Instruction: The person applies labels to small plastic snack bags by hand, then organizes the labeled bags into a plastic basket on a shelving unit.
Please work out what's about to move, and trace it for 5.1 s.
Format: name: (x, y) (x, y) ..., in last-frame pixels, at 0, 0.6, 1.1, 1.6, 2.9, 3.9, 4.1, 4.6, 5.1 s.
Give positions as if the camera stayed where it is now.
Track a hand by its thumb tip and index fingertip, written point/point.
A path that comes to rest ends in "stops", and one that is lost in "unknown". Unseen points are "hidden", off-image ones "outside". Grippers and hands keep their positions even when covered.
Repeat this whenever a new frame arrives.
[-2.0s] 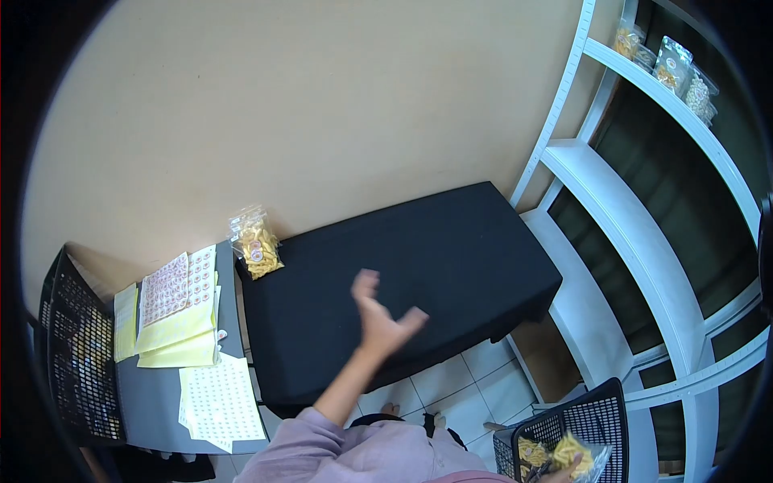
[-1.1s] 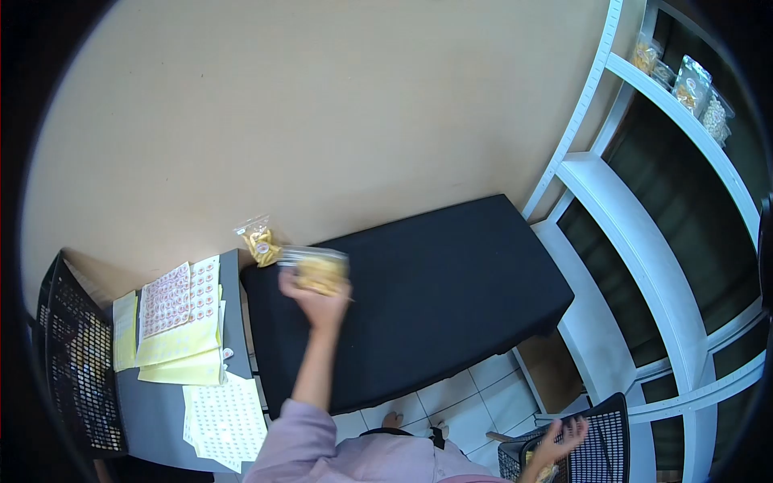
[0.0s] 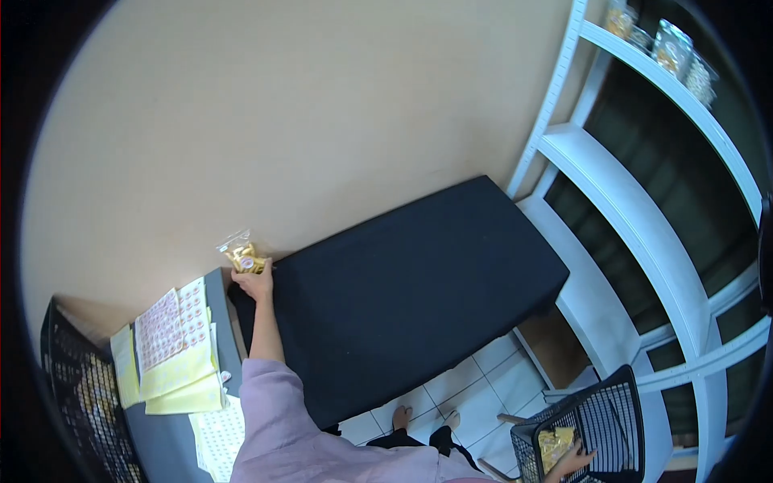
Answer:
clear bag of yellow snack sticks: (243, 254) (542, 427) (555, 462) hidden hidden hidden hidden hidden hidden
clear bag of yellow snack sticks: hidden hidden hidden hidden hidden (84, 423) hidden hidden (85, 400)
left hand: (270, 259)/(233, 268) (524, 455)/(522, 408) outside outside unknown
right hand: (582, 442)/(596, 450) (531, 432)/(545, 419) (579, 466)/(579, 460) outside (162, 473)/(156, 468) (163, 459)/(160, 455) (163, 460)/(160, 456) (141, 461)/(136, 458) (104, 417)/(94, 379)

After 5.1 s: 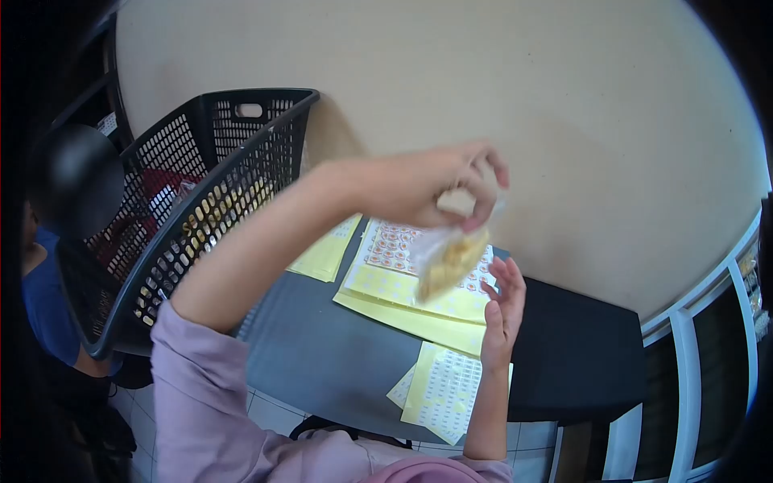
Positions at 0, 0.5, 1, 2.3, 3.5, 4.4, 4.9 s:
clear bag of yellow snack sticks: (453, 258) (398, 306) (372, 340) (375, 337) (354, 383) (353, 372) (353, 372)
sheets of round red logo stickers: (405, 263) (405, 263) (405, 263) (405, 263) (405, 263) (405, 263) (423, 262)
left hand: (460, 223)/(458, 225) (385, 305)/(392, 280) (372, 329)/(371, 302) (382, 321)/(362, 290) (336, 345)/(340, 304) (340, 311)/(339, 286) (370, 304)/(377, 280)
right hand: (483, 300)/(511, 260) (386, 325)/(408, 307) (386, 323)/(390, 320) (387, 323)/(392, 320) (387, 362)/(371, 363) (444, 299)/(448, 284) (450, 275)/(450, 270)

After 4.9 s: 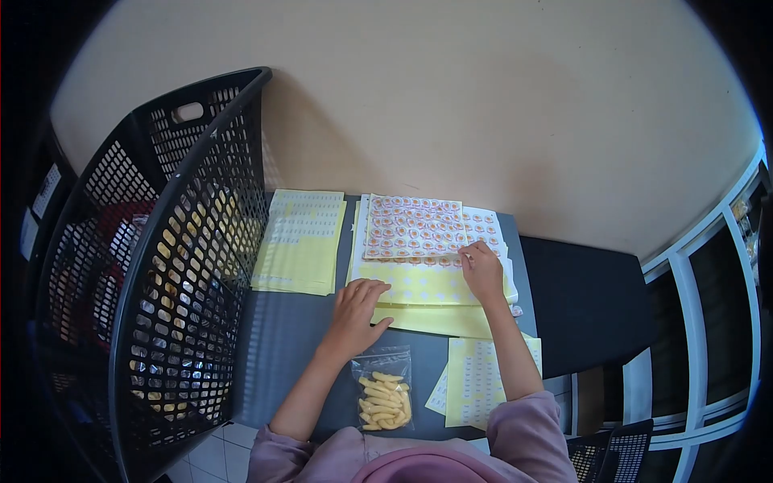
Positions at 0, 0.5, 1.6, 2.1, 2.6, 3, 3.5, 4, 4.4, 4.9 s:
sheets of round red logo stickers: (429, 246) (438, 222) (438, 223) (438, 224) (432, 243) (425, 255) stops
round red logo sticker: hidden (425, 262) (429, 263) (435, 273) (416, 356) (386, 396) (385, 395) (385, 393) (381, 390) (388, 410)
left hand: (387, 317)/(389, 287) (380, 222)/(379, 217) (378, 222)/(377, 215) (377, 221)/(376, 215) (372, 277)/(375, 266) (367, 388)/(353, 353) (382, 418)/(381, 400) (379, 416)/(385, 405) (378, 415)/(379, 409) (389, 412)/(381, 377)
right hand: (463, 258)/(462, 253) (451, 272)/(450, 265) (426, 265)/(431, 261) (437, 271)/(440, 270) (425, 354)/(430, 351) (392, 395)/(392, 390) (391, 394)/(392, 389) (387, 389)/(404, 359) (386, 388)/(414, 354) (401, 409)/(425, 373)

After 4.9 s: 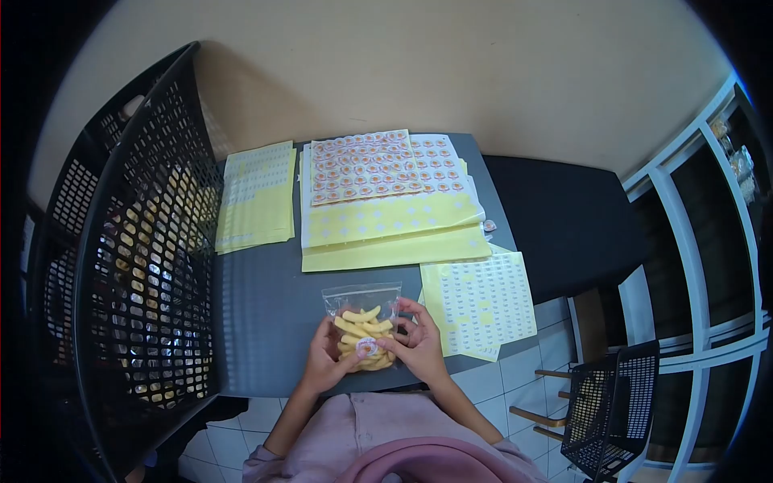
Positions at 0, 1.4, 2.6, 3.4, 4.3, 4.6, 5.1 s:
clear bag of yellow snack sticks: (364, 330) (332, 305) (325, 305) (325, 305) (331, 303) (348, 313) (362, 315)
round red logo sticker: (366, 348) (328, 304) (323, 305) (323, 305) (329, 307) (350, 319) (364, 327)
small white label: hidden hidden hidden (447, 280) (414, 296) (395, 295) (371, 288)
left hand: (364, 349)/(350, 312) (330, 309)/(280, 282) (439, 280)/(406, 253) (439, 286)/(410, 240) (328, 311)/(280, 283) (348, 323)/(315, 283) (365, 328)/(345, 282)
right hand: (377, 343)/(396, 300) (434, 301)/(457, 281) (441, 309)/(470, 276) (454, 281)/(459, 281) (433, 284)/(427, 269) (396, 294)/(395, 281) (376, 294)/(374, 286)

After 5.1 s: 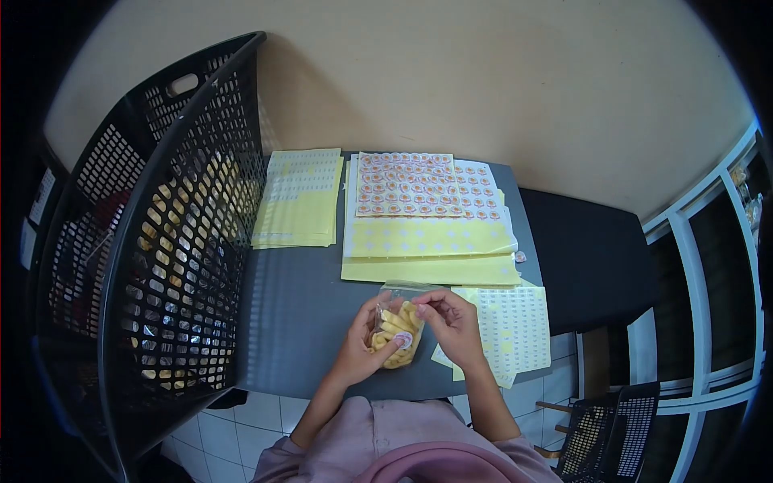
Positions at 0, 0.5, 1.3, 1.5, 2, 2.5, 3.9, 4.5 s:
clear bag of yellow snack sticks: (400, 327) (401, 315) (410, 340) (413, 339) (429, 350) (437, 328) (639, 424) hidden
round red logo sticker: (402, 339) (408, 336) (425, 353) (429, 357) (440, 368) (439, 347) hidden hidden
small white label: (414, 303) (419, 306) (417, 314) (419, 313) (429, 312) (418, 284) hidden hidden
left hand: (402, 341)/(388, 295) (406, 333)/(393, 291) (420, 356)/(416, 308) (422, 358)/(415, 311) (433, 371)/(428, 315) (434, 346)/(423, 289) (476, 304)/(465, 267) (372, 331)/(356, 307)
right hand: (419, 309)/(418, 302) (427, 314)/(439, 279) (424, 321)/(442, 271) (422, 321)/(449, 268) (433, 318)/(467, 268) (481, 315)/(515, 285) (645, 419)/(644, 419) (659, 310)/(665, 305)

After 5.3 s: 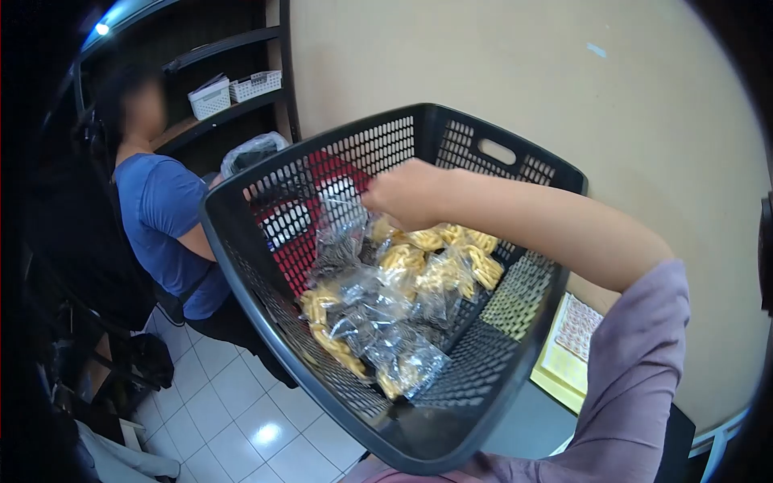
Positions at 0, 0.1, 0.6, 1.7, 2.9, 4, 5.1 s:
clear bag of yellow snack sticks: hidden hidden (411, 229) (594, 387) (597, 427) stops
right hand: (402, 216)/(387, 206) (408, 221)/(396, 215) (424, 246)/(429, 234) (609, 420)/(617, 410) (618, 415)/(619, 412) (605, 421)/(608, 420) (610, 417)/(610, 417)

